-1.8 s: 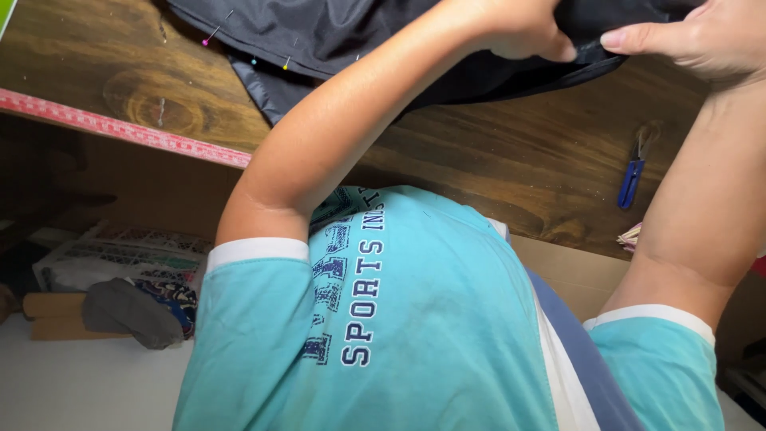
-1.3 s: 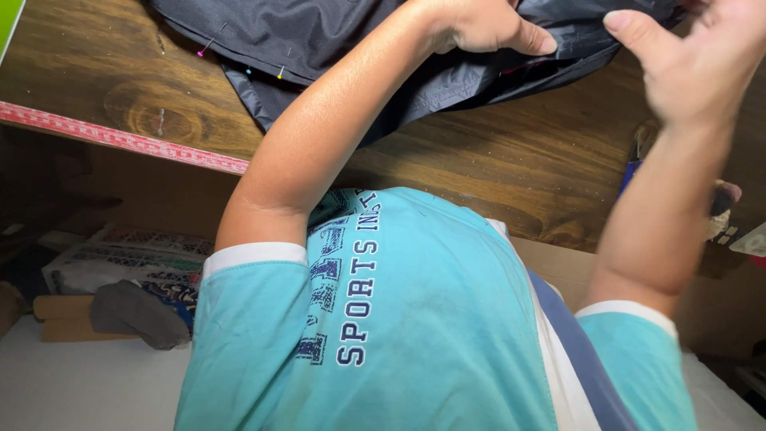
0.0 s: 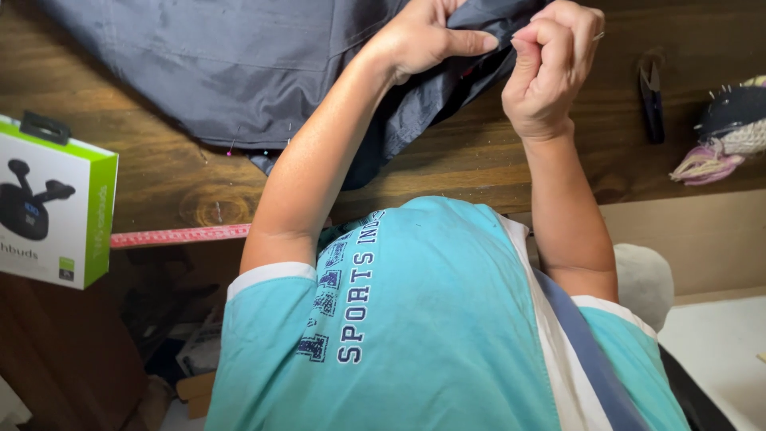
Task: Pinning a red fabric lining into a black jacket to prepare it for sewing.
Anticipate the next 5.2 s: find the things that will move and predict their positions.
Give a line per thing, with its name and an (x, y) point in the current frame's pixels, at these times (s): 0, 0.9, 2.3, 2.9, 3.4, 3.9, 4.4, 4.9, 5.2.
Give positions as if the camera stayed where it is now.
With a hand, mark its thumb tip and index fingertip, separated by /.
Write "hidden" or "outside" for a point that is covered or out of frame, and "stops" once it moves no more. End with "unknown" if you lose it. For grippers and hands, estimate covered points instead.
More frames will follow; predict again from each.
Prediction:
black jacket with red lining: (287, 66) (322, 14) (321, 17) (310, 20) (302, 53) (296, 53) (305, 49) (309, 47) (313, 48)
crocheted pincushion with yarn tassel: (733, 126) (750, 136) (741, 128) (701, 119) (695, 115) stops
sewing pin: hidden hidden hidden hidden (710, 145) (498, 60) (502, 63) (505, 63) (508, 66)
left hand: (496, 44)/(496, 29) (492, 49)/(467, 44) (500, 55)/(480, 50) (494, 53)/(475, 50) (496, 56)/(483, 53) (494, 55)/(481, 51) (495, 61)/(483, 53) (496, 60)/(481, 55) (499, 60)/(483, 60)
right hand: (532, 45)/(525, 42) (732, 137)/outside (662, 139)/(756, 139) (645, 140)/(705, 153) (721, 156)/(718, 158) (525, 73)/(527, 76) (522, 73)/(527, 80) (523, 77)/(528, 84) (515, 80)/(519, 83)

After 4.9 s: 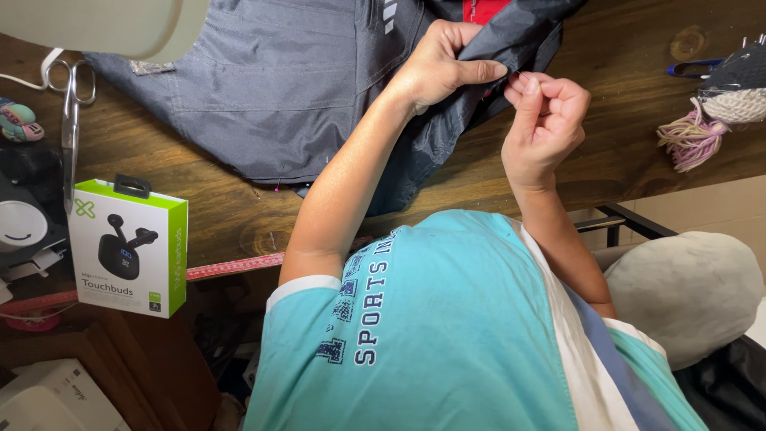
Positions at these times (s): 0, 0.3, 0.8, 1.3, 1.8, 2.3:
right hand: (535, 85)/(541, 90) (527, 89)/(531, 91) (530, 83)/(533, 84) (529, 75)/(530, 78) (530, 76)/(533, 80) (524, 72)/(525, 73)

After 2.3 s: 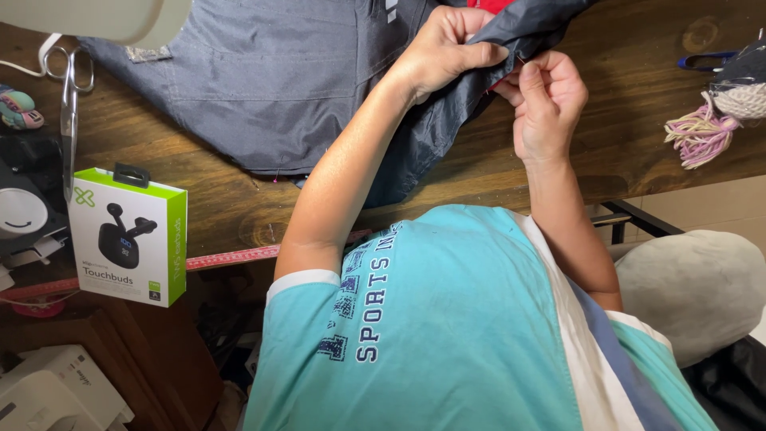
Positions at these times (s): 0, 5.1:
black jacket with red lining: (329, 84) (346, 99)
right hand: (527, 64)/(528, 65) (592, 36)/(600, 14)

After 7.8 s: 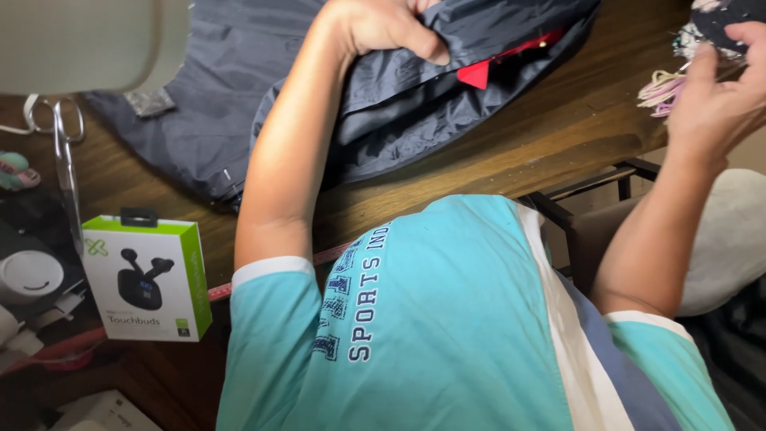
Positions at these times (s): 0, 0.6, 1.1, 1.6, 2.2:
crocheted pincushion with yarn tassel: (712, 36) (679, 44) (633, 55) stops
sewing pin: hidden hidden (512, 65) (453, 67) (440, 75)
left hand: (440, 63)/(461, 47) (454, 50)/(464, 27) (451, 48)/(467, 31) (445, 54)/(468, 41) (441, 61)/(460, 37)

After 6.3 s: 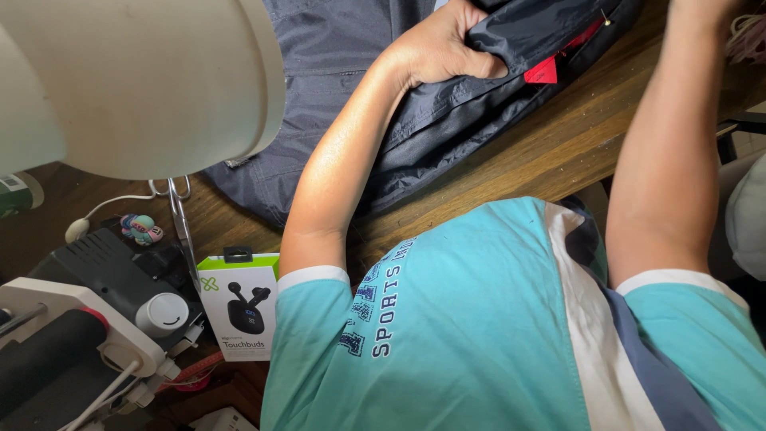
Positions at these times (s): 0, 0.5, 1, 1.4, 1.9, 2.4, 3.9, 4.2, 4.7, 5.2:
left hand: (502, 76)/(494, 66) (507, 79)/(506, 69) (508, 79)/(492, 70) (513, 83)/(495, 68) (509, 86)/(497, 70) (516, 87)/(503, 73) (510, 61)/(484, 67) (512, 61)/(495, 69) (519, 66)/(505, 83) (513, 61)/(499, 71)

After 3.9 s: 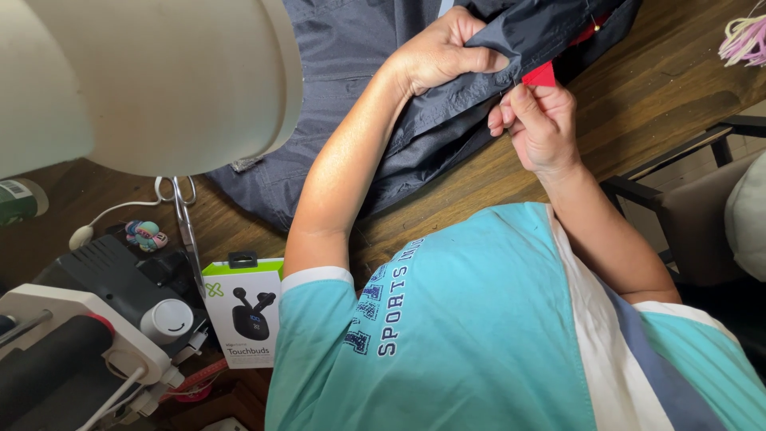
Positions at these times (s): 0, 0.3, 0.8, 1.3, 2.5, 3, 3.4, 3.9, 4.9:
black jacket with red lining: (413, 108) (414, 109) (415, 107) (412, 110) (388, 120) (404, 112) (395, 115) (396, 112) (384, 88)
crocheted pincushion with yarn tassel: (744, 40) (744, 40) (744, 40) (744, 40) (744, 40) (744, 40) (744, 40) (744, 40) outside
left hand: (506, 62)/(481, 68) (509, 62)/(491, 70) (515, 65)/(502, 83) (509, 62)/(496, 72) (467, 104)/(466, 84) (442, 71)/(446, 31) (441, 100)/(437, 77) (436, 110)/(434, 82) (427, 120)/(428, 103)
right hand: (515, 85)/(508, 112) (519, 80)/(511, 107) (524, 76)/(508, 97) (520, 83)/(518, 86) (514, 23)/(548, 16) outside outside outside outside

